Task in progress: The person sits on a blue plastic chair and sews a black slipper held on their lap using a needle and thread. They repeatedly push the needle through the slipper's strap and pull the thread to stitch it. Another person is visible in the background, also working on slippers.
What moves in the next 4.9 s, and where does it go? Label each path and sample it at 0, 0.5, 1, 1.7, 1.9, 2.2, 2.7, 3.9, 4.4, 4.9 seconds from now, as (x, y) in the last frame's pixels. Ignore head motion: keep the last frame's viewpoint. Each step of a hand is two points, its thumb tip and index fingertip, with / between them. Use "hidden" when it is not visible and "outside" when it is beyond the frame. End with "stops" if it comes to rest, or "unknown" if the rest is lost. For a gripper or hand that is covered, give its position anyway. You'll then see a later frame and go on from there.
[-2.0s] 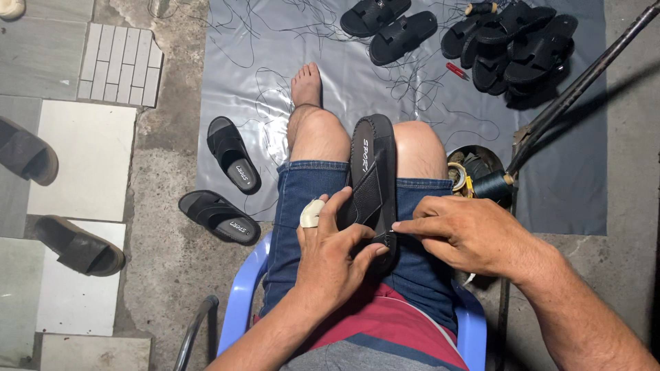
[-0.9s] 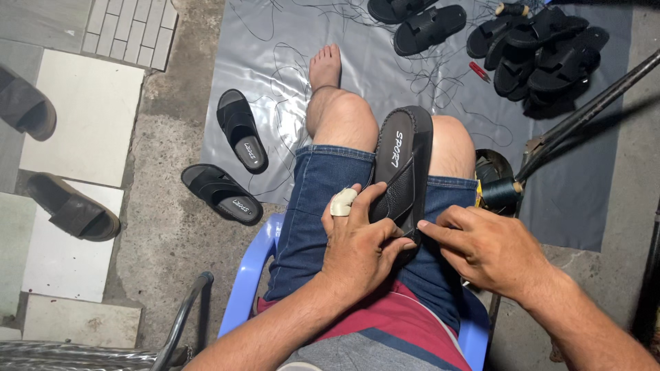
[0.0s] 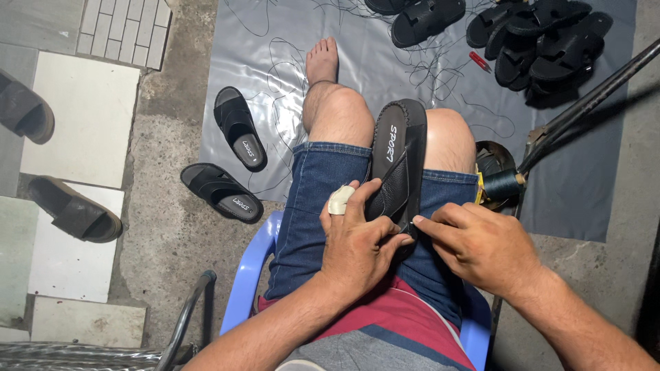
brass-handled sewing awl: hidden hidden hidden hidden hidden hidden (446, 235) (451, 235) (452, 222) (450, 224)
thin dark sewing thread: hidden hidden hidden hidden hidden hidden (420, 228) (406, 229) (412, 233) (405, 216)
left hand: (409, 240)/(394, 235) (356, 251)/(369, 223) (357, 262)/(360, 260) (395, 226)/(401, 209) (406, 236)/(424, 222) (388, 235)/(419, 214) (412, 237)/(416, 230) (373, 247)/(372, 226) (393, 244)/(399, 231) (379, 223)/(384, 211)
right hand: (431, 235)/(417, 222) (429, 241)/(415, 221) (427, 239)/(415, 223) (423, 238)/(414, 225) (423, 242)/(414, 234) (475, 248)/(441, 215) (432, 241)/(424, 219) (434, 234)/(431, 222) (430, 216)/(427, 213) (425, 217)/(421, 214)

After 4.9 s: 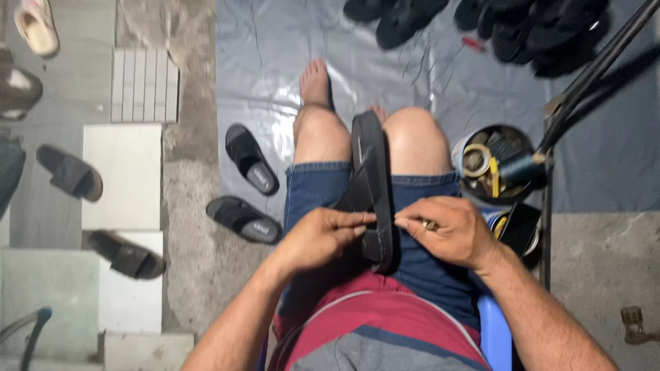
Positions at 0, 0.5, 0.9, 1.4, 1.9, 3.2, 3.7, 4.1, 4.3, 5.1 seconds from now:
black SPORT slipper with crossed straps: (369, 191) (364, 203) (390, 67) (382, 14) outside (23, 132) (392, 215) (394, 232) (380, 140) (408, 249)
brass-handled sewing awl: (427, 224) (377, 114) (563, 93) (439, 185) (473, 198) (324, 254) (589, 128) hidden hidden hidden
thin dark sewing thread: (386, 222) (347, 208) (311, 196) (258, 177) (270, 174) hidden hidden hidden hidden hidden
left hand: (362, 231)/(369, 219) (378, 260)/(374, 247) (312, 209)/(311, 177) (257, 231)/(268, 226) (275, 231)/(289, 225) (265, 255)/(282, 254) (265, 310)/(225, 273) (332, 293)/(325, 274) (307, 254)/(287, 233) (304, 337)/(316, 324)
right hand: (401, 220)/(398, 218) (351, 132)/(371, 101) (498, 107)/(517, 42) (392, 168)/(392, 172) (415, 188)/(411, 170) (245, 290)/(245, 199) (506, 152)/(475, 107) (434, 136)/(442, 156) (480, 69)/(451, 53) (429, 142)/(450, 164)

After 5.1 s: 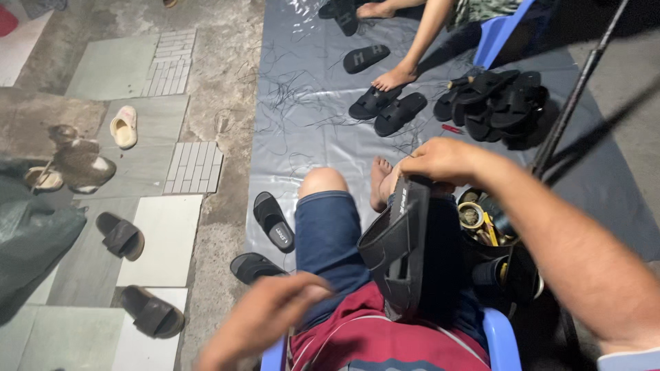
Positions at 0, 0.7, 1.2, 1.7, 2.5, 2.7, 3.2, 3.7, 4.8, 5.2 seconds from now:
black SPORT slipper with crossed straps: (400, 245) (376, 211) (375, 214) (374, 210) stops
brass-handled sewing awl: hidden (385, 148) (379, 153) hidden hidden hidden hidden hidden hidden (386, 234)
left hand: (321, 293)/(329, 295) (378, 257)/(374, 231) (393, 256)/(381, 254) (389, 251)/(382, 246) (387, 246)/(386, 242) (388, 246)/(388, 242) (389, 244)/(390, 239) (385, 244)/(384, 238) (378, 237)/(382, 238) (374, 241)/(368, 227)
right hand: (404, 163)/(420, 177) (366, 151)/(377, 159) (366, 160)/(370, 163) (401, 197)/(381, 188) (418, 238)/(396, 233) (417, 244)/(398, 235) (415, 247)/(399, 235) (406, 242)/(393, 232) (405, 243)/(391, 230) (404, 240)/(394, 236)

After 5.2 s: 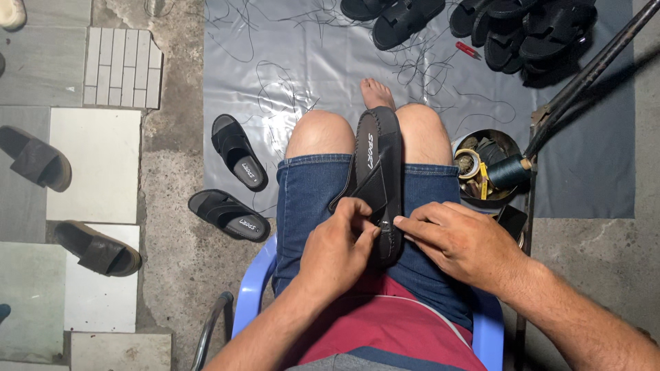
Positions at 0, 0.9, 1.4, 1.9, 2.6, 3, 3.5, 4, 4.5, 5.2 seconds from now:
brass-handled sewing awl: (390, 224) (444, 222) (440, 224) (400, 241) (440, 222) (436, 214) (436, 225) (416, 223) (395, 222) hidden
thin dark sewing thread: hidden (390, 229) (383, 233) (364, 237) (384, 232) (391, 236) (389, 229) (292, 215) hidden hidden
left hand: (374, 232)/(368, 213) (376, 255)/(363, 241) (369, 252)/(364, 231) (372, 247)/(362, 224) (355, 261)/(355, 264) (375, 267)/(380, 259) (369, 226)/(383, 211) (250, 231)/(259, 208) (380, 240)/(378, 223) (390, 234)/(386, 227)
right hand: (413, 235)/(401, 227) (416, 227)/(413, 224) (413, 225)/(413, 229) (387, 240)/(377, 234) (422, 220)/(419, 199) (414, 217)/(413, 209) (408, 225)/(407, 224) (437, 223)/(409, 203) (426, 234)/(405, 225) (429, 231)/(405, 222)

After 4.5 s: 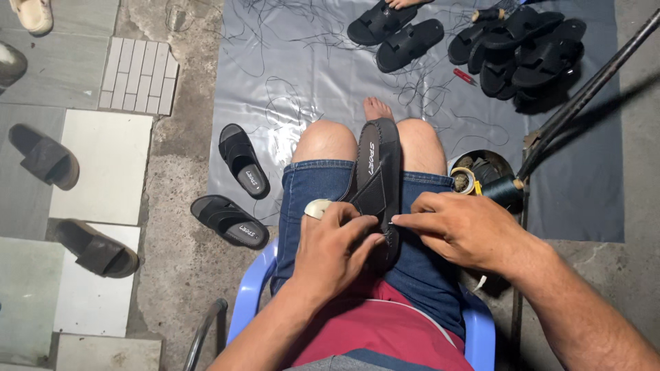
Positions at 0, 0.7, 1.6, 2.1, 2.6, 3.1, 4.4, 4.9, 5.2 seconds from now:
brass-handled sewing awl: (392, 223) hidden hidden hidden hidden hidden (420, 244) (392, 233) (612, 161)
left hand: (377, 238)/(376, 223) (387, 234)/(383, 227) (386, 234)/(384, 227) (362, 244)/(361, 239) (383, 235)/(385, 225) (383, 230)/(388, 216) (370, 240)/(366, 222) (366, 232)/(363, 217) (349, 226)/(348, 220)
right hand: (420, 234)/(401, 225) (423, 232)/(400, 223) (409, 226)/(395, 221) (415, 232)/(399, 223) (411, 229)/(398, 223) (429, 239)/(407, 223) (396, 254)/(396, 236) (382, 230)/(374, 224) (614, 112)/(605, 134)

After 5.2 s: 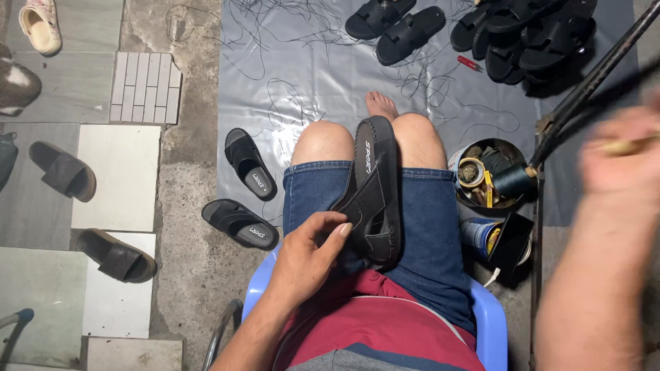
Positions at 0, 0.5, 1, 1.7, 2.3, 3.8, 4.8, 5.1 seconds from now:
brass-handled sewing awl: (621, 147) (426, 215) (434, 215) (411, 216) (392, 216) hidden hidden (389, 216)
thin dark sewing thread: (373, 232) (382, 234) (395, 215) (300, 214) hidden hidden hidden hidden
left hand: (348, 228)/(348, 223) (352, 265)/(355, 267) (382, 236)/(375, 213) (254, 208)/(269, 206) (380, 233)/(375, 221) (387, 230)/(384, 225) (383, 237)/(393, 231) (372, 224)/(366, 210)
right hand: (620, 96)/(612, 119) (408, 216)/(407, 211) (407, 211)/(401, 210) (423, 201)/(402, 193) (420, 225)/(402, 218) (414, 223)/(397, 217) (410, 224)/(394, 214) (407, 221)/(399, 218)

